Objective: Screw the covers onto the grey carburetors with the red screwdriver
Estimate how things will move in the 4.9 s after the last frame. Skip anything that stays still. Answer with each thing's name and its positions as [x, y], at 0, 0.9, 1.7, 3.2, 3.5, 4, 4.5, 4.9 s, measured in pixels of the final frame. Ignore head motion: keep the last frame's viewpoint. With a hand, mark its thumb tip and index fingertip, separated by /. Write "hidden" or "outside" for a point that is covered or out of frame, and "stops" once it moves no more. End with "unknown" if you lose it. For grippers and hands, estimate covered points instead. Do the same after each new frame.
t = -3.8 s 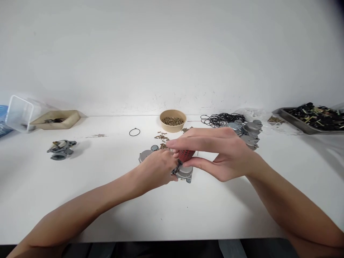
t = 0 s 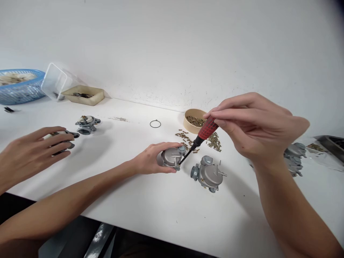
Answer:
red screwdriver: [203, 134] [193, 141] [196, 137] [189, 140] [190, 137] [188, 140] [187, 145] [185, 147]
left hand: [176, 172]/[183, 145] [175, 172]/[183, 154] [176, 171]/[183, 154] [174, 176]/[177, 156] stops
right hand: [217, 119]/[215, 117] [189, 149]/[188, 125] [189, 147]/[185, 118] [185, 151]/[184, 120] [186, 147]/[186, 114] [188, 149]/[184, 115] [181, 158]/[176, 126] [181, 159]/[177, 126]

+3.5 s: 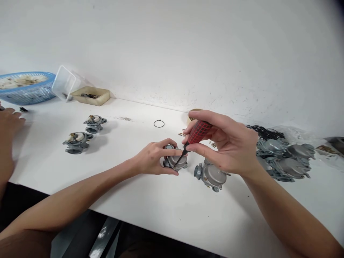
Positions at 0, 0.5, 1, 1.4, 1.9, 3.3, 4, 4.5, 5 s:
red screwdriver: [194, 137] [193, 139] [192, 144] [190, 146] [196, 147] [197, 149] [196, 152] [198, 143] [200, 150]
right hand: [190, 146]/[191, 114] [192, 148]/[189, 116] [185, 157]/[182, 126] [186, 157]/[182, 126] [191, 160]/[187, 130] [193, 156]/[185, 138] [197, 155]/[186, 142] [190, 155]/[185, 133] [196, 154]/[187, 141]

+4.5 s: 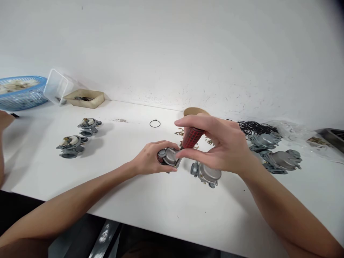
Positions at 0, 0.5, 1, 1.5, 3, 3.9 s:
red screwdriver: [189, 140] [191, 146] [223, 137] [222, 161] [230, 205] [230, 205]
grey carburetor with cover: [207, 173] [207, 173] [207, 173] [207, 173] [298, 149] [307, 148]
grey carburetor with cover: [169, 157] [170, 156] [174, 159] [176, 164] [181, 168] [179, 169]
left hand: [177, 170]/[178, 149] [176, 170]/[177, 150] [168, 165]/[181, 154] [172, 164]/[179, 154] [178, 169]/[186, 149] [179, 170]/[187, 149]
right hand: [183, 152]/[175, 130] [188, 150]/[176, 137] [215, 139]/[210, 125] [214, 152]/[208, 149] [286, 139]/[287, 138] [292, 143]/[290, 139]

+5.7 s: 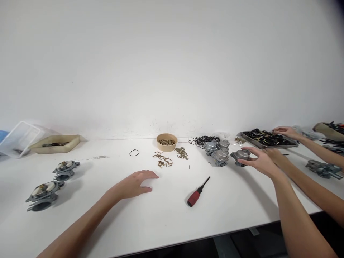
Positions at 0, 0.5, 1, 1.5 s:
grey carburetor with cover: [242, 157] [233, 155] [230, 156] [230, 156]
left hand: [150, 189]/[158, 178] [144, 181]/[152, 171] [80, 167]/[63, 160] [141, 245]/[142, 245]
right hand: [237, 157]/[241, 150] [231, 157]/[232, 148] unknown

